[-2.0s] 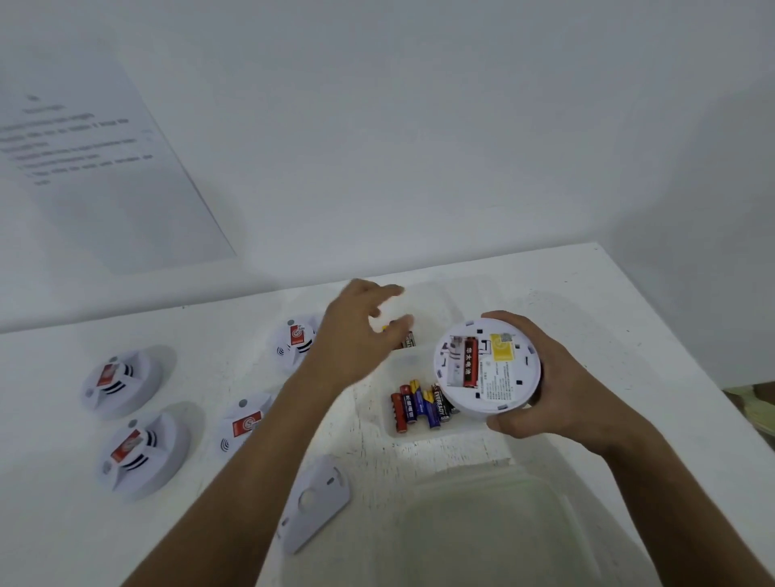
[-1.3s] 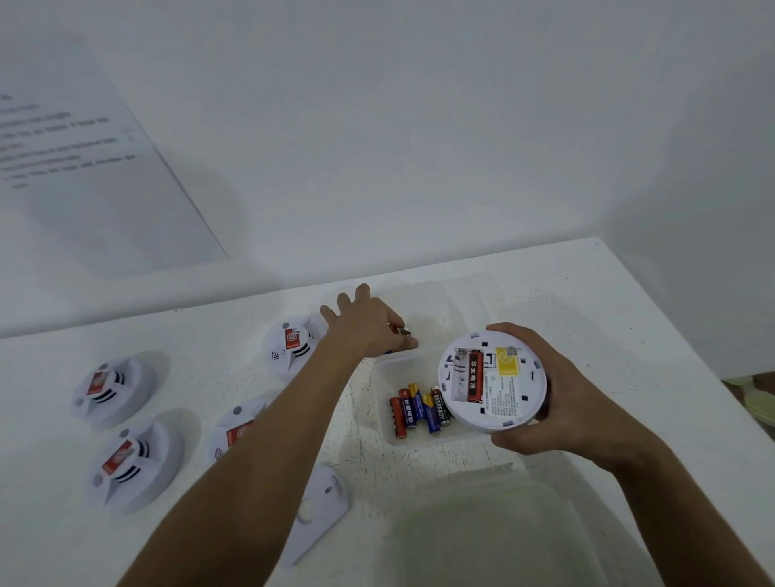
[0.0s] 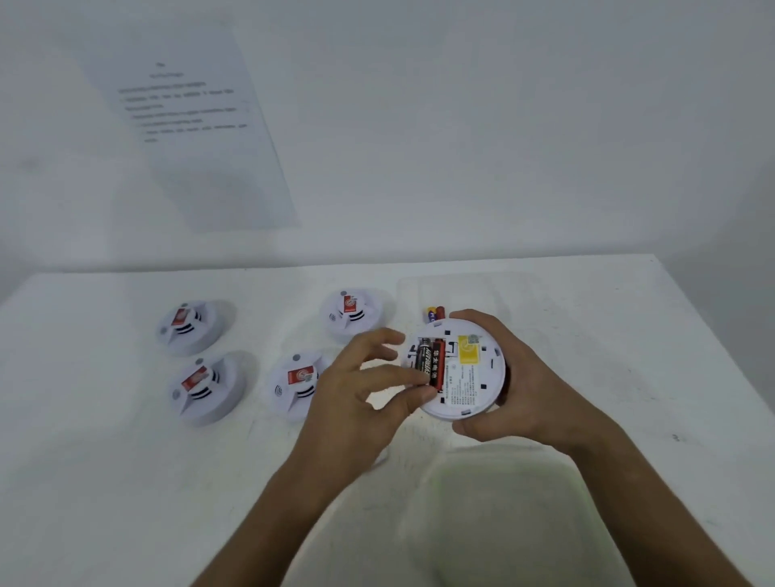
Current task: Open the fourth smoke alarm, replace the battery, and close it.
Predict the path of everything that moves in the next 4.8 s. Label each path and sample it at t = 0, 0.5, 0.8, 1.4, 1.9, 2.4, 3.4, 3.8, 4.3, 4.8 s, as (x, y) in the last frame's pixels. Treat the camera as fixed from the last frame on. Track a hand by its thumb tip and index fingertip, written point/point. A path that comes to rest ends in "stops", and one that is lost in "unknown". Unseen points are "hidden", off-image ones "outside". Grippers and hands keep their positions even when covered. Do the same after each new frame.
white round smoke alarm: (454, 369) (394, 400) (424, 398) (432, 397) (421, 400) (424, 400) (420, 418) (424, 412) (416, 391) (398, 399)
white alarm back cover plate: (355, 458) (355, 458) (351, 449) (344, 441) (422, 391) (421, 392) (418, 407) (426, 402) hidden hidden
black AA battery: (423, 361) (361, 399) (392, 396) (402, 394) hidden hidden hidden hidden hidden hidden
left hand: (434, 385)/(429, 373) (375, 426)/(344, 361) (348, 452)/(321, 413) (345, 491)/(320, 437) (412, 447)/(400, 370) (415, 442)/(410, 364) (398, 470)/(405, 382) (398, 442)/(396, 359) (408, 461)/(396, 350) (393, 463)/(384, 357)
right hand: (456, 426)/(446, 325) (411, 459)/(375, 361) (435, 465)/(408, 354) (444, 468)/(419, 353) (428, 463)/(406, 354) (428, 460)/(414, 351) (432, 475)/(398, 371) (436, 476)/(411, 363) (421, 458)/(410, 343) (405, 464)/(402, 344)

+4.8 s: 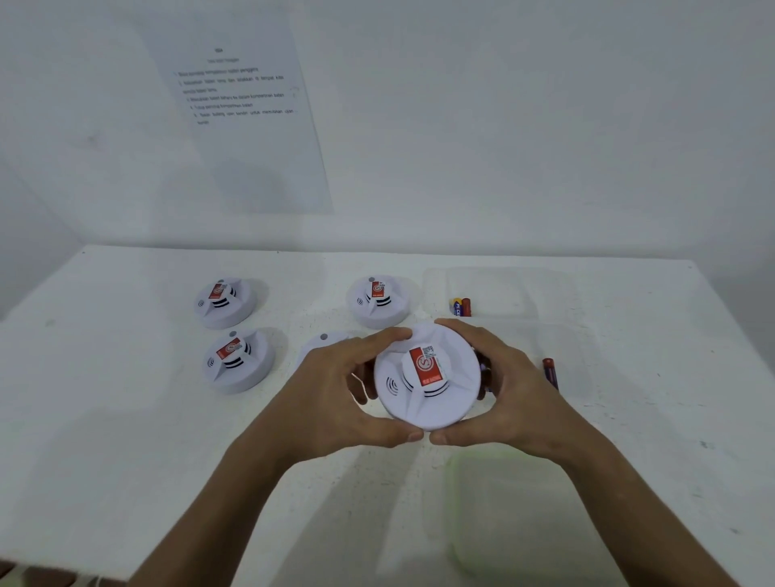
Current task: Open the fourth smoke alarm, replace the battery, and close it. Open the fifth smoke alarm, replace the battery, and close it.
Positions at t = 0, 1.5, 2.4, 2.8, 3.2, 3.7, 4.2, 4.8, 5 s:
white round smoke alarm: (427, 375) (424, 371) (406, 373) (376, 359) (350, 344) (316, 308) (307, 290) (312, 297) (311, 297)
left hand: (421, 432)/(417, 334) (420, 425)/(414, 328) (400, 424)/(390, 326) (356, 406)/(344, 311) (317, 382)/(308, 297) (279, 338)/(280, 265) (284, 310)/(284, 264) (291, 315)/(285, 294) (299, 299)/(289, 264)
right hand: (430, 437)/(433, 325) (424, 429)/(428, 322) (406, 432)/(404, 324) (367, 415)/(367, 308) (327, 391)/(336, 294) (290, 351)/(305, 267) (290, 319)/(303, 264) (298, 318)/(307, 286) (316, 310)/(330, 265)

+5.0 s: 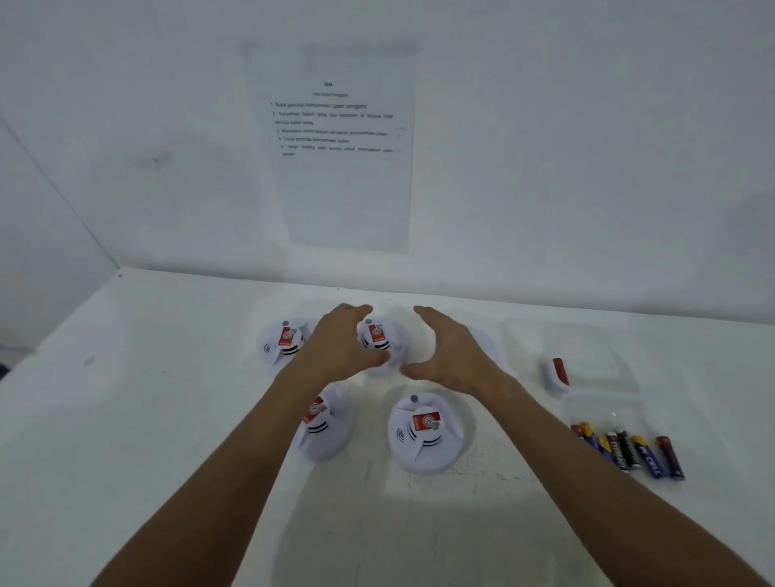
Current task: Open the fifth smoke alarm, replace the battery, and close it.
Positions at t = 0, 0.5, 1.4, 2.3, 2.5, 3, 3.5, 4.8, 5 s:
white round smoke alarm: (484, 346) (467, 357) (697, 425) (626, 457) (629, 462) (655, 453) (692, 483) (765, 511) outside
white alarm back cover plate: hidden hidden (674, 416) (625, 453) (626, 457) (577, 455) (525, 530) (536, 540) (536, 540)
green AA battery: hidden hidden hidden hidden hidden (618, 445) (651, 476) (713, 497) (730, 488)
green AA battery: hidden hidden hidden hidden hidden (670, 462) (712, 500) outside outside
left hand: (389, 354)/(371, 311) (453, 393)/(433, 364) (650, 453)/(650, 371) (644, 508)/(588, 421) (645, 518)/(588, 424) (589, 509)/(538, 448) (544, 564)/(498, 495) (705, 520)/(701, 456) (718, 513)/(715, 476)
right hand: (405, 366)/(415, 314) (471, 399)/(480, 348) (686, 499)/(664, 369) (616, 523)/(590, 400) (614, 520)/(595, 409) (649, 524)/(629, 402) (695, 565)/(659, 427) (758, 579)/(717, 446) (760, 566)/(738, 444)

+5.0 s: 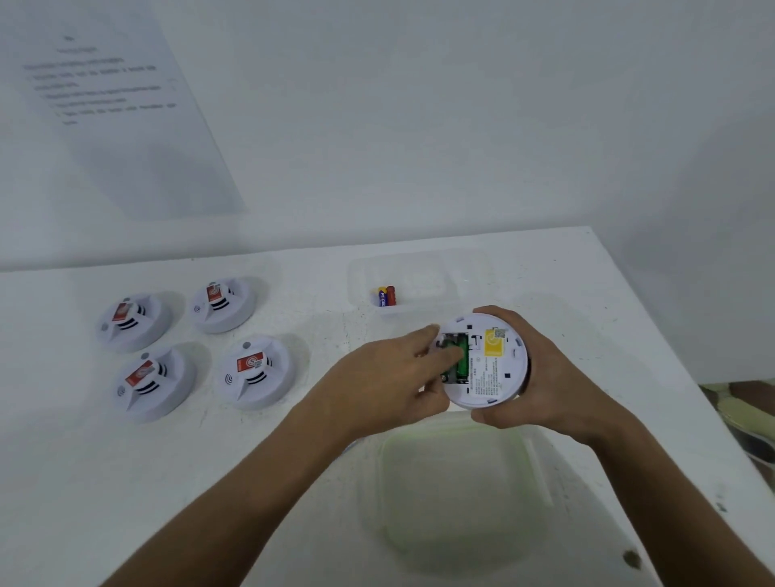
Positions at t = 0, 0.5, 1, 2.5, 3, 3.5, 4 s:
white round smoke alarm: (481, 359) (531, 335) (553, 339) (517, 332) (545, 324) (527, 316) (518, 323)
green AA battery: (446, 356) (460, 300) (463, 349) hidden (462, 342) stops
green AA battery: (463, 358) (515, 329) (538, 332) (498, 320) (451, 346) stops
left hand: (438, 377)/(454, 351) (452, 304)/(452, 295) (464, 324)/(460, 324) (502, 312)/(485, 306) (457, 335)/(446, 329) (397, 282)/(389, 266) (402, 295)/(390, 287)
right hand: (479, 412)/(466, 321) (521, 391)/(525, 299) (540, 396)/(546, 304) (505, 377)/(509, 291) (533, 377)/(539, 290) (518, 368)/(523, 282) (511, 369)/(510, 291)

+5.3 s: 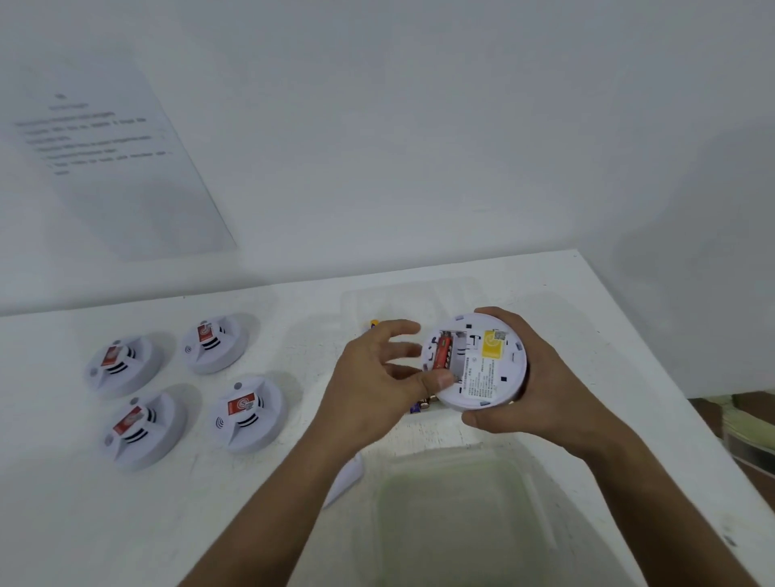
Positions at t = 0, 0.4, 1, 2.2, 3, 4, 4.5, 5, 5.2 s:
white round smoke alarm: (475, 361) (466, 357) (482, 353) (425, 389) (372, 430) (387, 434) (378, 434) (385, 425) (384, 425)
white alarm back cover plate: (345, 478) (345, 478) (345, 478) (345, 478) (345, 478) (279, 443) (372, 431) (380, 426) (378, 426)
red AA battery: (442, 353) (435, 343) (452, 342) (391, 400) (328, 461) (338, 458) hidden hidden hidden
blue and yellow AA battery: (374, 324) (374, 324) (376, 334) (398, 369) (348, 446) (366, 437) hidden hidden hidden
left hand: (453, 377)/(427, 329) (446, 365)/(418, 324) (386, 325)/(374, 309) (400, 356)/(390, 342) (363, 509)/(354, 406) (285, 497)/(255, 453) (366, 482)/(355, 401) (385, 465)/(368, 393) (381, 465)/(366, 387)
right hand: (465, 420)/(466, 321) (457, 406)/(457, 312) (477, 409)/(474, 318) (427, 448)/(411, 345) (384, 499)/(352, 394) (395, 511)/(368, 389) (386, 505)/(359, 386) (392, 493)/(370, 380) (390, 491)/(364, 382)

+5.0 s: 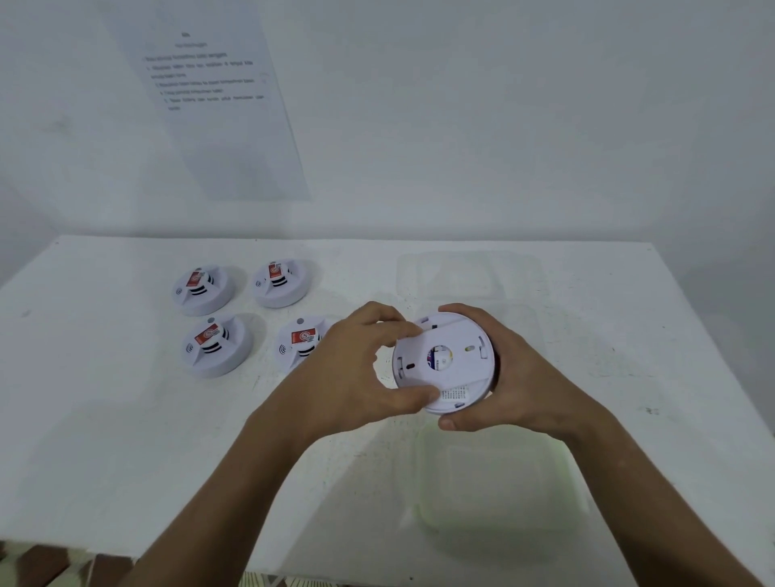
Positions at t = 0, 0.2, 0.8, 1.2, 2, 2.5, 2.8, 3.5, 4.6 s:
white round smoke alarm: (443, 362) (441, 363) (442, 363) (433, 344) (379, 359) (321, 362) (304, 361) (288, 352) (289, 344)
white alarm back cover plate: (441, 358) (437, 360) (439, 357) (435, 340) hidden hidden hidden hidden hidden
left hand: (441, 393)/(432, 330) (437, 393)/(428, 327) (418, 400)/(433, 324) (402, 382)/(409, 310) (365, 412)/(367, 318) (304, 408)/(315, 322) (282, 408)/(298, 321) (268, 401)/(277, 307) (272, 389)/(277, 302)
right hand: (442, 422)/(434, 320) (440, 421)/(427, 322) (446, 417)/(426, 322) (430, 400)/(430, 300) (389, 419)/(384, 312) (319, 421)/(334, 315) (304, 420)/(320, 316) (288, 407)/(302, 307) (297, 394)/(300, 301)

